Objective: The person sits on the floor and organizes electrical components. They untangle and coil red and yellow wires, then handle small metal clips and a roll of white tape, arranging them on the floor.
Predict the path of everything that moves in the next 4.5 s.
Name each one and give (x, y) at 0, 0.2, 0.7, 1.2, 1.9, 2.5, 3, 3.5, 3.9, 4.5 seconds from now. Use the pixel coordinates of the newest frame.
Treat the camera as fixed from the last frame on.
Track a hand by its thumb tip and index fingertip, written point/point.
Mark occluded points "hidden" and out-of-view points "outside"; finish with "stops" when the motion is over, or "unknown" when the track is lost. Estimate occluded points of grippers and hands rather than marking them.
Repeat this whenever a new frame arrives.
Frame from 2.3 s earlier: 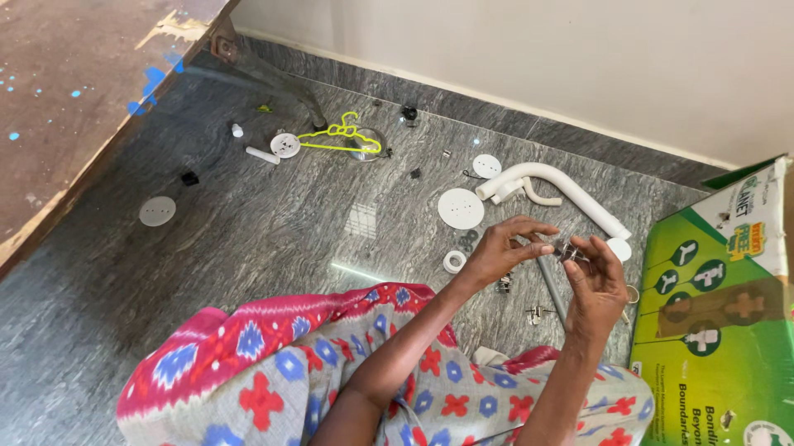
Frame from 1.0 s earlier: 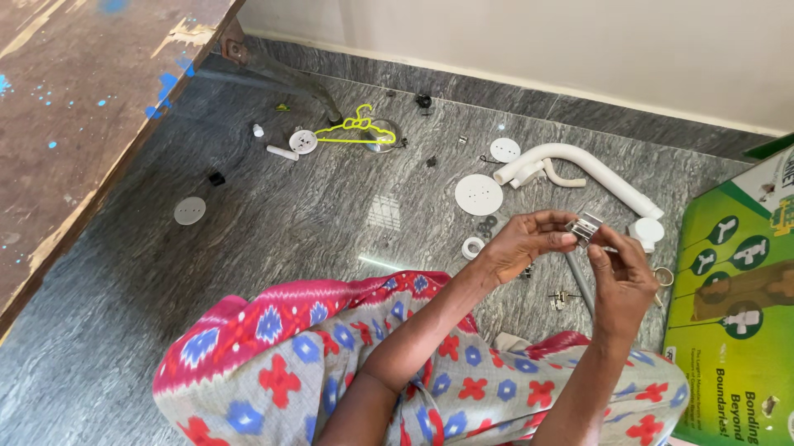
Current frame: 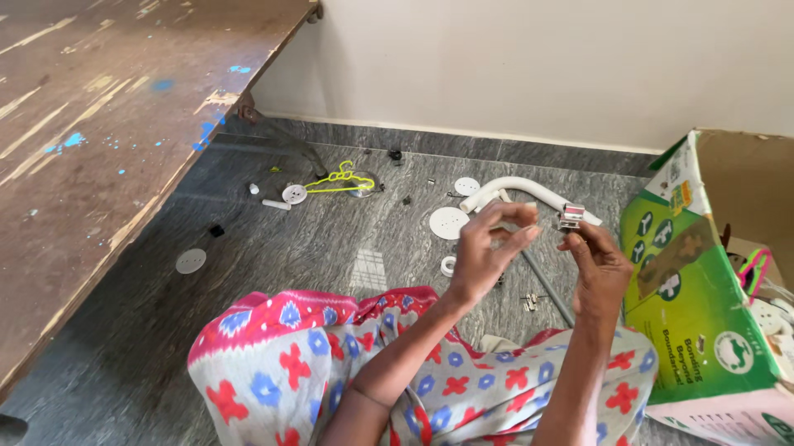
shiny metal clip: (571, 218) (591, 229) (599, 282) (569, 258) (505, 198) (494, 213) (453, 265) (447, 268) stops
left hand: (535, 237)/(533, 222) (460, 382)/(462, 364) outside (458, 420)/(467, 406) (463, 358)/(464, 353) (436, 344)/(434, 344) (440, 241)/(442, 236) (442, 261)/(445, 252) (438, 266)/(438, 257) (440, 274)/(441, 260)
right hand: (572, 239)/(580, 222) (596, 249)/(592, 237) (611, 309)/(604, 292) (576, 277)/(571, 261) (511, 210)/(516, 201) (499, 222)/(496, 220) (461, 267)/(457, 264) (456, 272)/(450, 270) (450, 274)/(447, 270) (452, 279)/(447, 276)

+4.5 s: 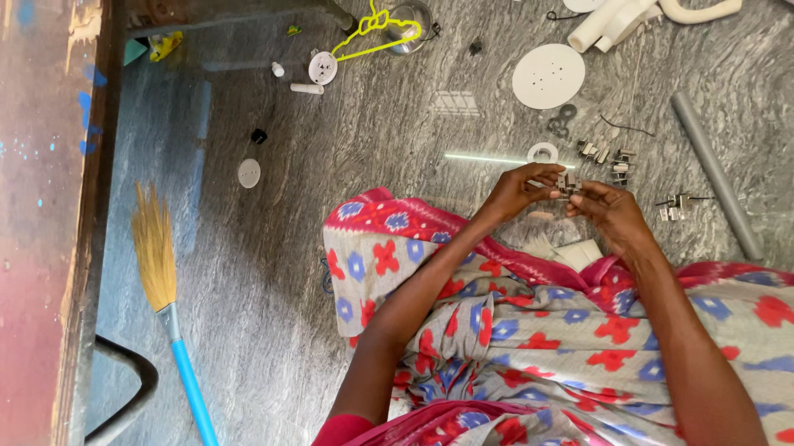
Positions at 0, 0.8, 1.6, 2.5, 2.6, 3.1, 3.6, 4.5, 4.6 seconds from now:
shiny metal clip: (566, 187) (562, 200) (558, 206) (553, 210) (555, 210) (570, 207) (573, 199) (564, 202) (562, 202)
metal clip with black screw: (674, 208) (674, 208) hidden (641, 204) stops
left hand: (556, 196)/(562, 170) (563, 213)/(568, 188) (550, 219)/(565, 195) (550, 221)/(558, 202) (552, 218)/(557, 202) (558, 209)/(563, 200) (566, 203)/(571, 187) (561, 213)/(568, 191) (559, 213)/(566, 191)
right hand: (578, 199)/(573, 186) (563, 212)/(565, 199) (604, 189)/(622, 164) (643, 223)/(654, 214) (637, 224)/(647, 214) (574, 221)/(585, 197) (574, 217)/(581, 196) (567, 218)/(577, 193) (567, 218)/(577, 193)

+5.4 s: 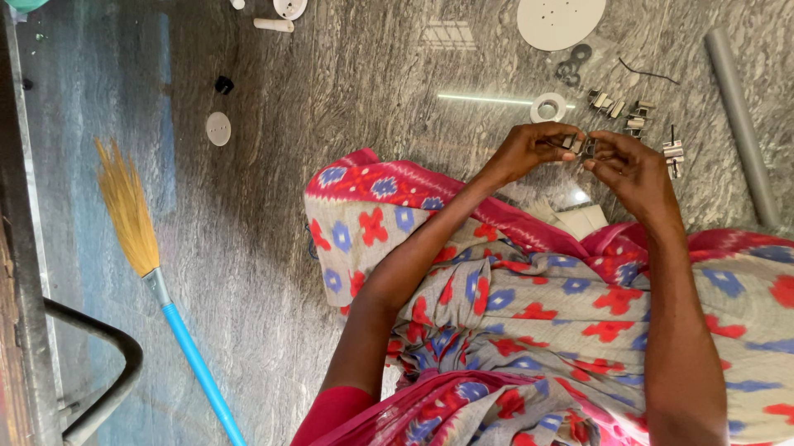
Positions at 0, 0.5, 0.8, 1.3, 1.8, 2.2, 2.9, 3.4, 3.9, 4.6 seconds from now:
shiny metal clip: (579, 146) (580, 147) (581, 145) (583, 142) (604, 131) (592, 125) (597, 124) (585, 128) (575, 121) (574, 129)
left hand: (569, 157)/(579, 135) (569, 155)/(579, 133) (568, 154)/(580, 132) (570, 148)/(581, 128) (564, 134)/(577, 112) (561, 132)/(576, 109) (573, 133)/(589, 113) (569, 139)/(582, 114) (562, 132)/(569, 102) (562, 141)/(570, 111)
right hand: (587, 166)/(593, 134) (595, 166)/(593, 134) (595, 164)/(595, 135) (598, 156)/(598, 125) (615, 138)/(617, 113) (612, 134)/(616, 113) (618, 138)/(624, 133) (599, 143)/(602, 140) (580, 152)/(587, 132) (573, 151)/(585, 131)

